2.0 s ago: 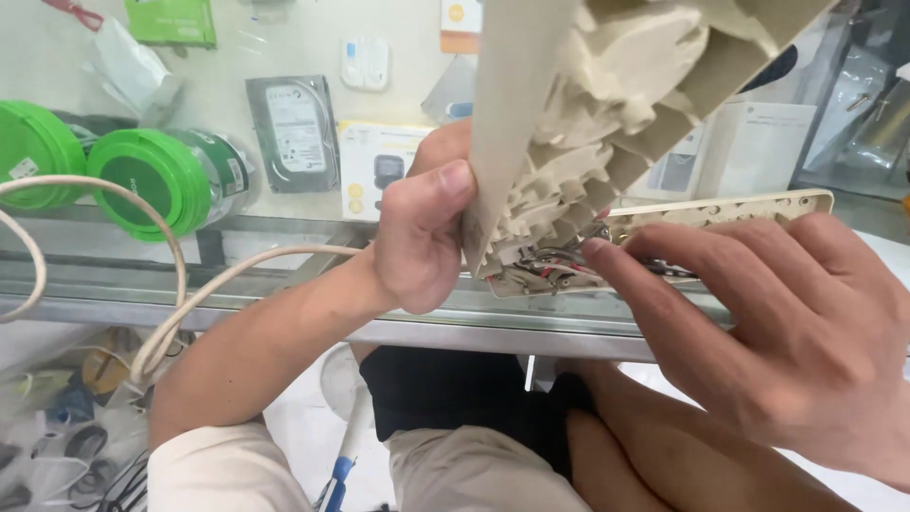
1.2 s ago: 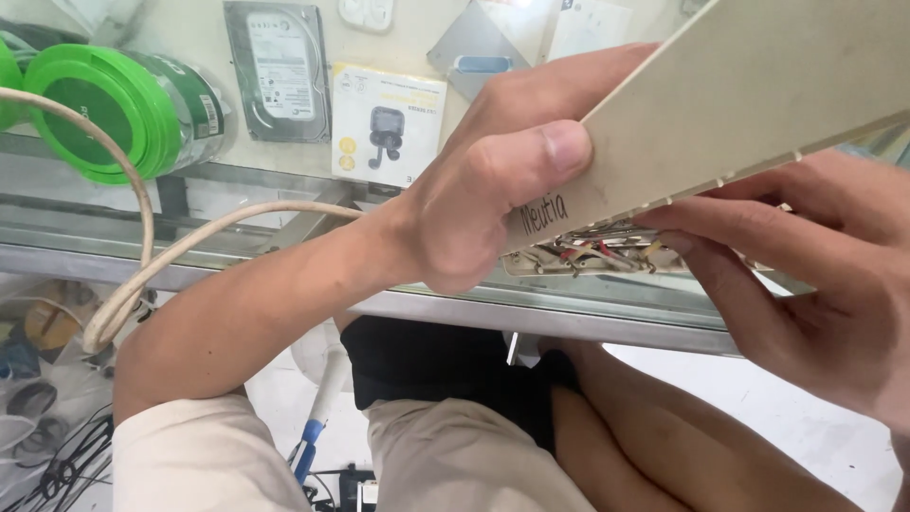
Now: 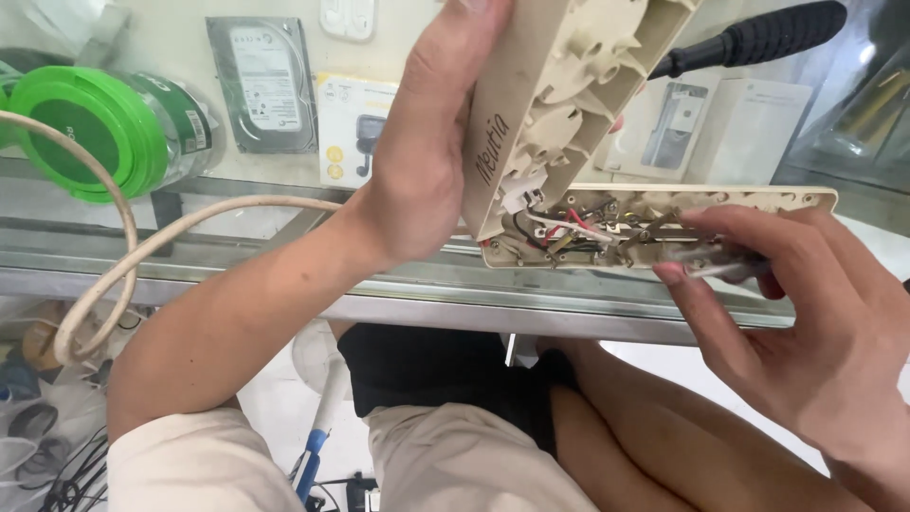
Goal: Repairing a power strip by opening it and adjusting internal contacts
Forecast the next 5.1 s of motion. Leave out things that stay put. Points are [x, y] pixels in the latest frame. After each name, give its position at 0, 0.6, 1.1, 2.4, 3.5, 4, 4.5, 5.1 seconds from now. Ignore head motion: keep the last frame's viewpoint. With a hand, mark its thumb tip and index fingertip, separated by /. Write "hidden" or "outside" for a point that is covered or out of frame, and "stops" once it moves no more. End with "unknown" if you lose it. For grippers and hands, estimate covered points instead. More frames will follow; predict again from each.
beige power strip cover marked Meutia: [569, 71] [562, 63] [526, 66] [550, 88] [531, 83] [534, 72] [536, 60] outside
curved metal tweezers: [725, 265] [675, 335] [659, 317] [626, 317] [677, 246] [775, 241] [763, 306] [682, 308]
left hand: [477, 5]/[612, 59] [371, 37]/[542, 2] [382, 71]/[490, 6] [439, 39]/[522, 28] [465, 21]/[510, 56] unknown
right hand: [670, 261]/[700, 219] [625, 281]/[636, 255] [613, 291]/[617, 270] [576, 296]/[577, 279] [636, 223]/[625, 207] [705, 210]/[722, 189] [735, 253]/[737, 251] [666, 263]/[684, 254]

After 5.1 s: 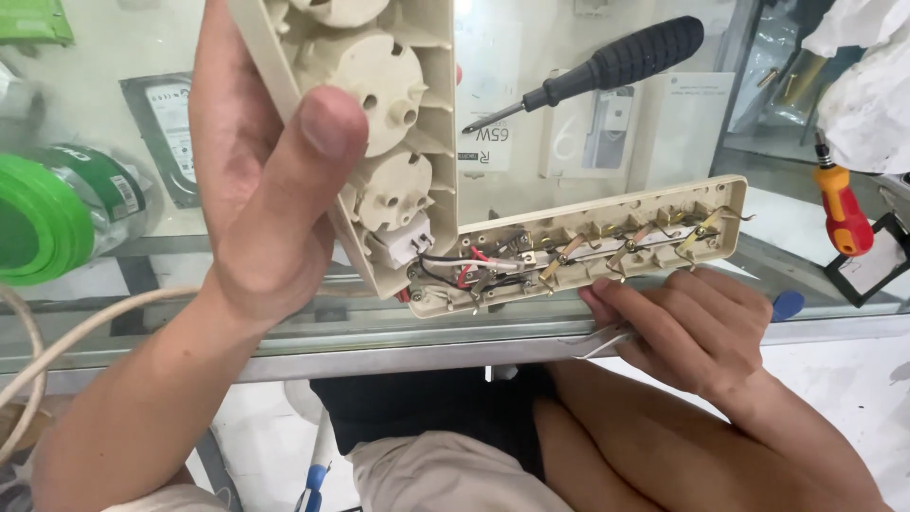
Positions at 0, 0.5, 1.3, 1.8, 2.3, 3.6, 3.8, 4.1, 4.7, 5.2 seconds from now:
beige power strip cover marked Meutia: [373, 85] [392, 59] [418, 5] outside [460, 14] [632, 209] [619, 200] [608, 179] [602, 169] [604, 169]
power strip base with wires and metal contacts: [580, 247] [581, 249] [585, 257] [591, 260] [588, 258] [574, 265] [566, 257] stops
curved metal tweezers: [609, 338] [613, 342] [632, 362] [643, 373] [637, 364] [614, 376] [628, 367] [628, 347] [660, 312] [672, 300]
left hand: [330, 109]/[332, 4] [368, 75]/outside [399, 55]/outside [412, 69]/outside [495, 190]/outside [504, 312]/[509, 216] [488, 313]/[475, 214] [487, 290]/[454, 228] [500, 280]/[455, 196] [349, 94]/[447, 91]
right hand: [588, 295]/[604, 284] [588, 295]/[608, 288] [612, 313]/[628, 301] [622, 324]/[634, 311] [608, 319]/[629, 307] [593, 335]/[598, 315] [611, 335]/[618, 321] [638, 353]/[616, 327] [674, 322]/[642, 308] [713, 316]/[678, 306]

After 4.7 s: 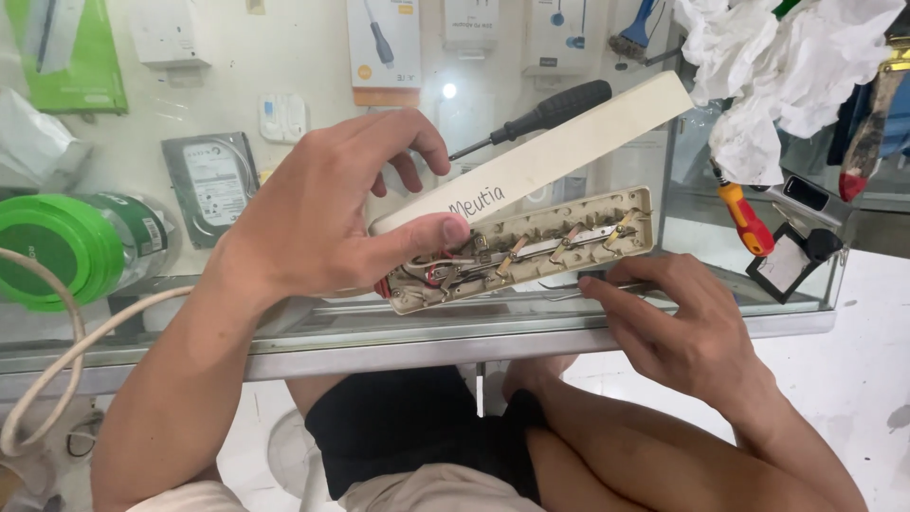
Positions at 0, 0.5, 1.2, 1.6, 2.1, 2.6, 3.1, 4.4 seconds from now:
left hand: [466, 226]/[435, 183] [373, 86]/[428, 110] [356, 82]/[413, 96] [357, 84]/[405, 99] [372, 84]/[415, 98] [470, 229]/[441, 165] [468, 240]/[436, 207] [464, 230]/[423, 205]
right hand: [617, 298]/[590, 286] [645, 290]/[615, 280] [677, 310]/[725, 363] [627, 347]/[669, 355] [647, 318]/[705, 367] [640, 330]/[687, 340] [634, 338]/[658, 331] [621, 331]/[632, 324]

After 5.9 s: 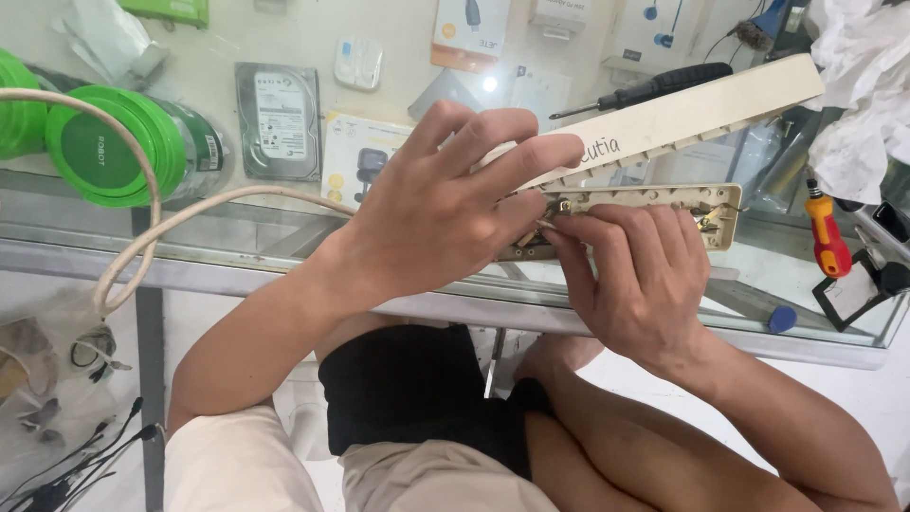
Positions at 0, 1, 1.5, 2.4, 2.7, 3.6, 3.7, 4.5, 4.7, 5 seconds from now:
beige power strip cover marked Meutia: [661, 125] [649, 109] [641, 109] [633, 127] [629, 128] [618, 124] [617, 125] [612, 128] stops
left hand: [548, 168]/[506, 210] [531, 149]/[505, 204] [518, 161]/[490, 212] [556, 183]/[527, 206] [542, 173]/[538, 148] [546, 176]/[530, 183] [547, 171]/[541, 171] [529, 172]/[541, 173] [526, 169]/[542, 169] [523, 163]/[544, 168]
right hand: [554, 227]/[576, 227] [572, 282]/[580, 271] [570, 252]/[579, 231] [555, 224]/[547, 209] [544, 219]/[551, 205] [556, 223]/[558, 229] [558, 223]/[558, 227] [559, 231]/[557, 231] [561, 226]/[555, 230] [566, 231]/[556, 228]

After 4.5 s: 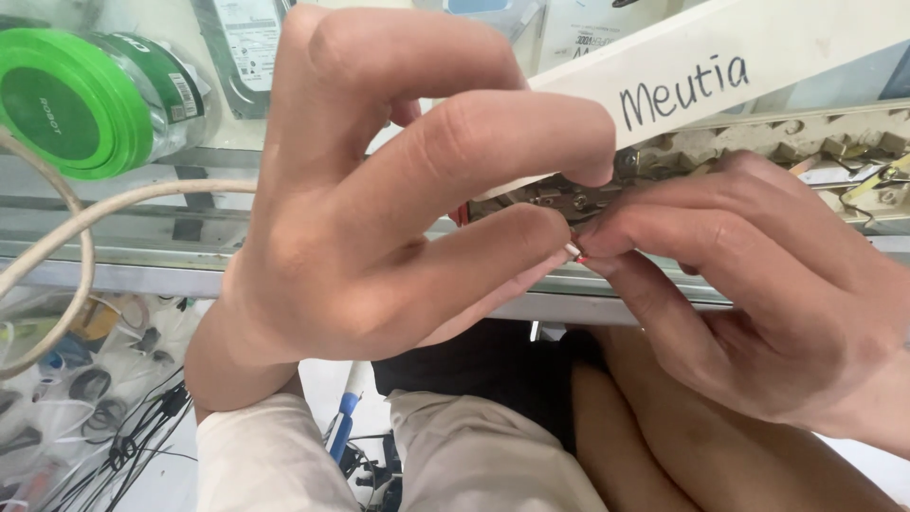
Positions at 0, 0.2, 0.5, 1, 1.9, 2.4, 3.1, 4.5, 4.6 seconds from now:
beige power strip cover marked Meutia: [746, 54] [744, 55] [742, 59] [751, 57] [756, 58] [758, 59] [765, 62] [782, 68] [781, 68]
left hand: [538, 177]/[568, 165] [533, 166]/[570, 157] [529, 154]/[574, 153] [540, 180]/[510, 236] [552, 176]/[505, 251] [554, 206]/[489, 268] [551, 199]/[546, 238] [570, 223]/[535, 260] [563, 200]/[531, 252]
right hand: [609, 233]/[606, 235] [613, 222]/[603, 232] [623, 229]/[605, 226] [662, 257]/[606, 246] [602, 269]/[605, 237] [635, 275]/[605, 239] [627, 257]/[618, 230] [622, 239]/[625, 237] [624, 233]/[629, 232]

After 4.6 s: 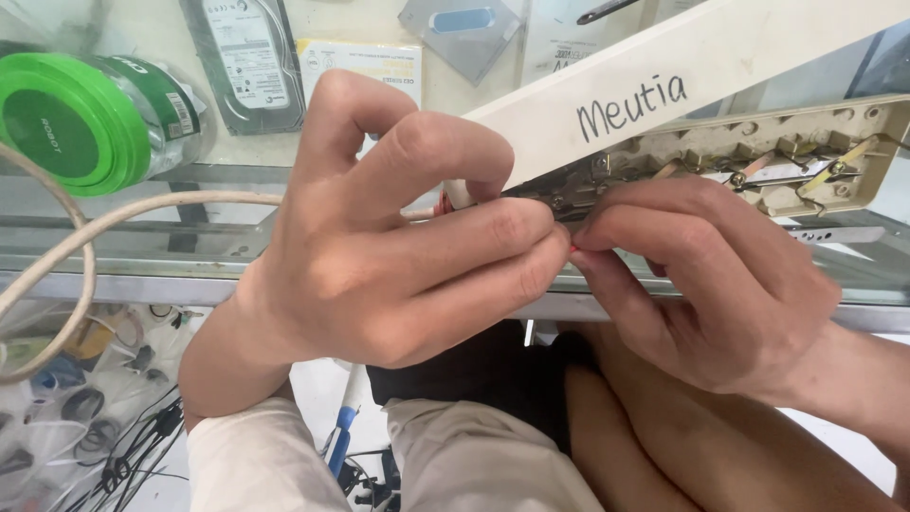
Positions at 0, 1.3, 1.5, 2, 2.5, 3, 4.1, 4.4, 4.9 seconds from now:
beige power strip cover marked Meutia: [704, 71] [725, 71] [723, 71] [729, 71] [718, 75] [721, 79] [710, 78] [712, 81] [713, 86]
left hand: [528, 191]/[506, 242] [556, 210]/[553, 232] [564, 215]/[551, 233] [565, 204]/[537, 236] [563, 202]/[535, 237] [579, 241]/[537, 233] [552, 184]/[540, 228] [552, 196]/[541, 231] [555, 209]/[555, 236]

